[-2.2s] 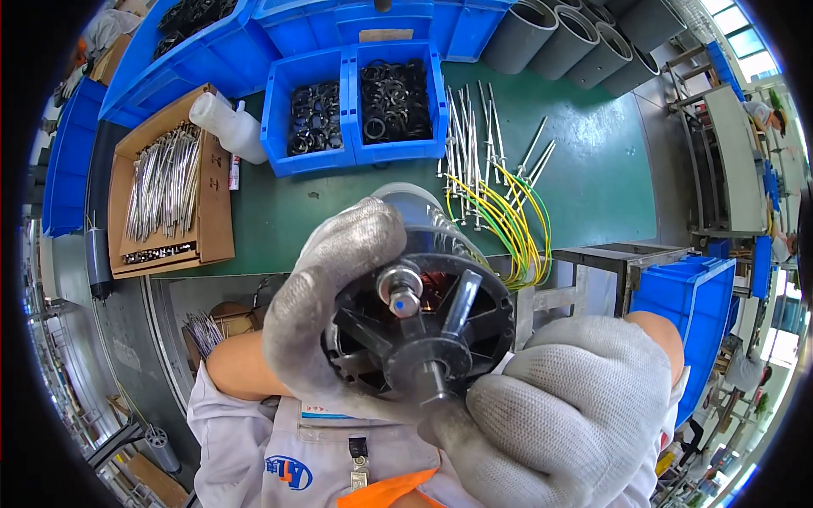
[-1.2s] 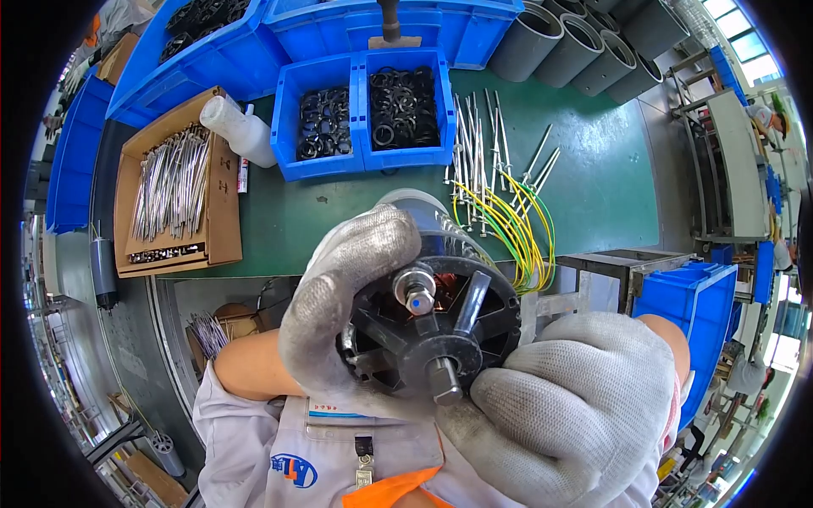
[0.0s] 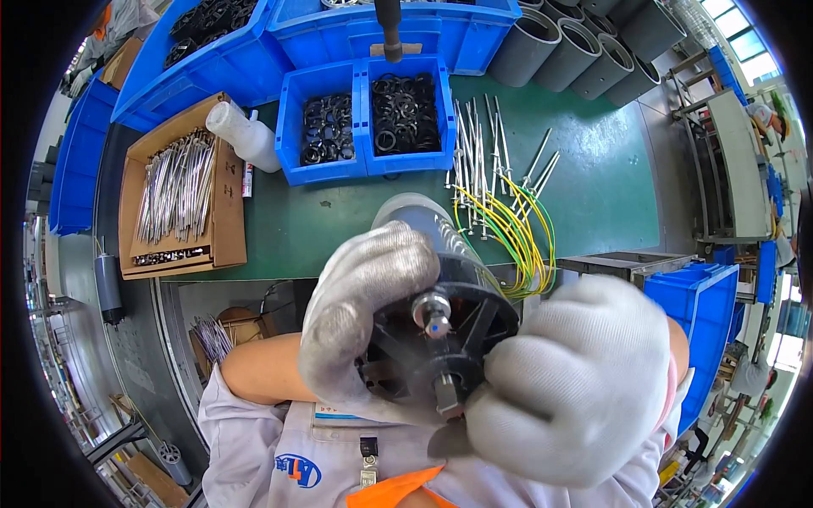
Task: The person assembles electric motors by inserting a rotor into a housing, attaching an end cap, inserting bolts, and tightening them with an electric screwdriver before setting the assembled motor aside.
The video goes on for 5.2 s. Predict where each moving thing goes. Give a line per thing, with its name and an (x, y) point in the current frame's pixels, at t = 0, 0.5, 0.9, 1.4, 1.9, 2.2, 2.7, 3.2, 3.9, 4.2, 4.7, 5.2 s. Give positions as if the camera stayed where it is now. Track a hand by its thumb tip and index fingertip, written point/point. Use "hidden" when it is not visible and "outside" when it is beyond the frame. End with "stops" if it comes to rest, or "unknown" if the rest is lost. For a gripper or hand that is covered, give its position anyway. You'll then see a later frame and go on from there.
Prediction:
gray electric motor with black end cap: (442, 305) (432, 283) (427, 293) (423, 188) (426, 193) (419, 188) (403, 151) (400, 124) (401, 120) (403, 138) (395, 151) (386, 160)
black electric screwdriver: (389, 22) (389, 22) (389, 22) outside hidden hidden hidden outside outside outside hidden hidden
left hand: (469, 395)/(358, 291) (431, 399)/(398, 319) (456, 347)/(383, 197) (476, 266)/(362, 104) (478, 263)/(373, 104) (477, 265)/(367, 101) (468, 211)/(355, 65) (455, 137)/(354, 36) (448, 100)/(356, 24) (444, 88)/(362, 14) (449, 41)/outside (431, 33)/(425, 21)
right hand: (523, 454)/(497, 446) (502, 325)/(487, 281) (450, 232)/(457, 152) outside unknown

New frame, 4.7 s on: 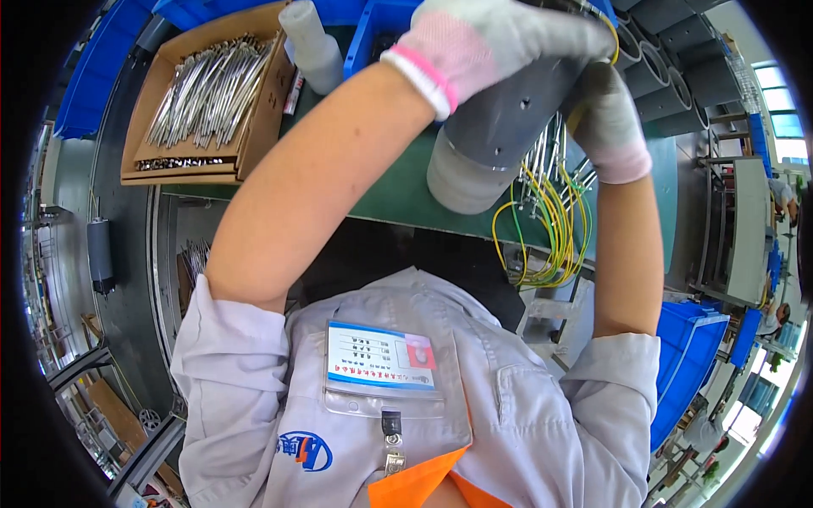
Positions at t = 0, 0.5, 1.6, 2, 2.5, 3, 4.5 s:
gray electric motor with black end cap: (506, 108) (493, 113) (558, 151) (553, 153) (551, 156) (549, 154) (524, 146)
left hand: (617, 37)/outside (601, 22)/(584, 8) (571, 234)/(546, 73) (573, 241)/(542, 70) (567, 246)/(540, 62) (564, 240)/(536, 66) (554, 209)/(522, 70)
right hand: (604, 54)/(538, 8) (545, 38)/(526, 5) unknown

